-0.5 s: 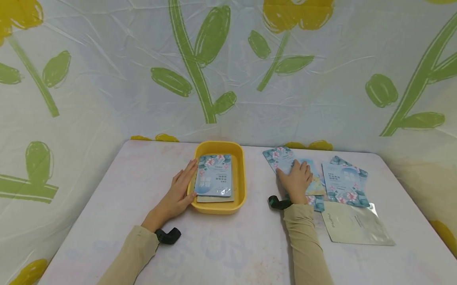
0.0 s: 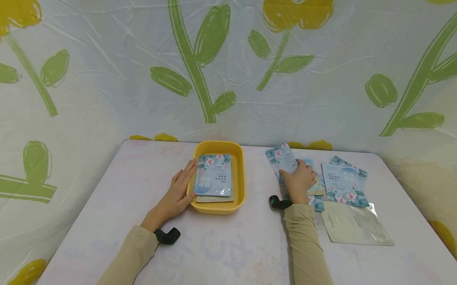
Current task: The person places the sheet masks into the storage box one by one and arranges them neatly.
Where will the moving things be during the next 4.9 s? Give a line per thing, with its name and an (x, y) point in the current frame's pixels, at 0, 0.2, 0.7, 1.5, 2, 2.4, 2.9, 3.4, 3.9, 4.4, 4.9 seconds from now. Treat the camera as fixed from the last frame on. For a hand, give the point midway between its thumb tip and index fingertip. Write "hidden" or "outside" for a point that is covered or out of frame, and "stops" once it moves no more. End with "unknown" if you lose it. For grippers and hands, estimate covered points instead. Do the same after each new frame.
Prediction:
blue floral sheet mask packet: (283, 162) (285, 165) (291, 170) (276, 165) (277, 157) (269, 155) (249, 161) (235, 165) (224, 173) (219, 168) (214, 171)
right hand: (297, 165) (300, 166) (306, 171) (294, 164) (294, 157) (290, 154) (269, 159) (252, 162) (240, 169) (233, 168) (232, 171)

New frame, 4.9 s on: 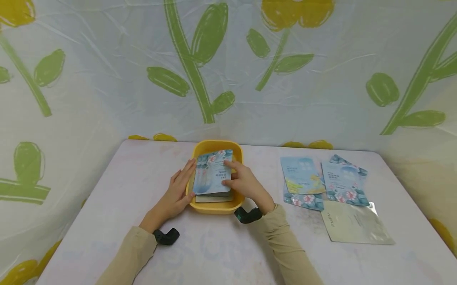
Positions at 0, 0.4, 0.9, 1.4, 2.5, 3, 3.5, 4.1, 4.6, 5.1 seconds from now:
blue and yellow sheet mask packet: (302, 175) (302, 175) (302, 175) (302, 175) (302, 175) (300, 175) (300, 173) (299, 171) (290, 165) (279, 157)
right hand: (231, 171) (228, 175) (229, 170) (253, 157) (318, 167) (315, 171) (317, 171) (318, 165) (306, 161) (294, 152)

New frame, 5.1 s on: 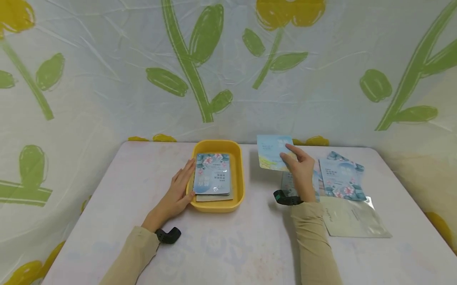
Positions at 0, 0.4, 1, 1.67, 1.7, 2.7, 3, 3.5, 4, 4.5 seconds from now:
blue and yellow sheet mask packet: (276, 153) (259, 145) (229, 154) (214, 168) (213, 168) (212, 173) stops
right hand: (291, 150) (275, 147) (246, 155) (229, 168) (229, 168) (225, 170) (229, 165) (255, 153) (292, 150) (317, 166)

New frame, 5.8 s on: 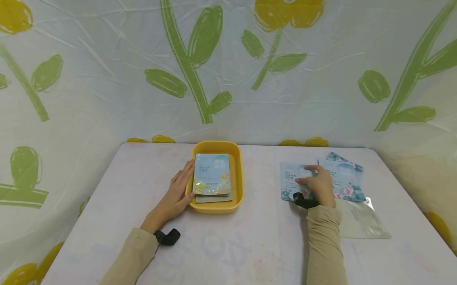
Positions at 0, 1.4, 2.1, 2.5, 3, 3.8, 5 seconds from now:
blue floral sheet mask packet: (298, 183) (282, 160) (258, 154) (236, 157) (217, 165) (210, 171) (211, 175)
right hand: (310, 174) (298, 151) (274, 147) (254, 151) (234, 163) (227, 170) (242, 159)

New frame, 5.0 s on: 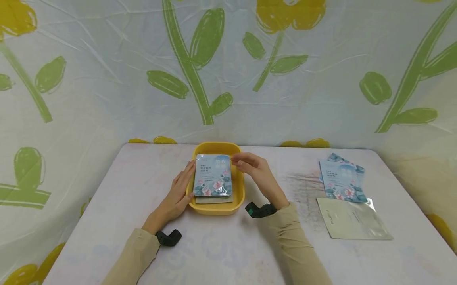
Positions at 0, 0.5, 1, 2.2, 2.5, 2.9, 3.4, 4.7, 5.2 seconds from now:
blue floral sheet mask packet: (342, 181) (342, 181) (342, 181) (342, 181) (338, 181) (332, 180) (325, 179) (282, 162) (273, 152)
right hand: (243, 160) (275, 152) (326, 157) (350, 182) (346, 181) (342, 180) (335, 178) (301, 161) (293, 152)

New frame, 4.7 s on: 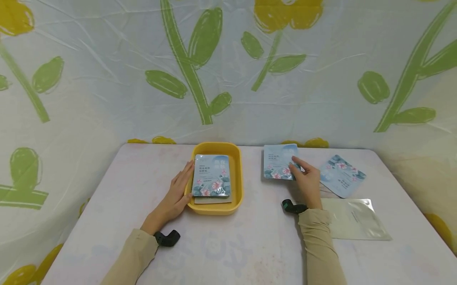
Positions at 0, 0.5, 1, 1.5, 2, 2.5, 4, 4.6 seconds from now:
blue floral sheet mask packet: (281, 162) (272, 151) (252, 149) (229, 156) (212, 168) (210, 172) stops
right hand: (299, 161) (292, 151) (272, 150) (248, 158) (229, 169) (226, 170) (278, 146) (346, 155)

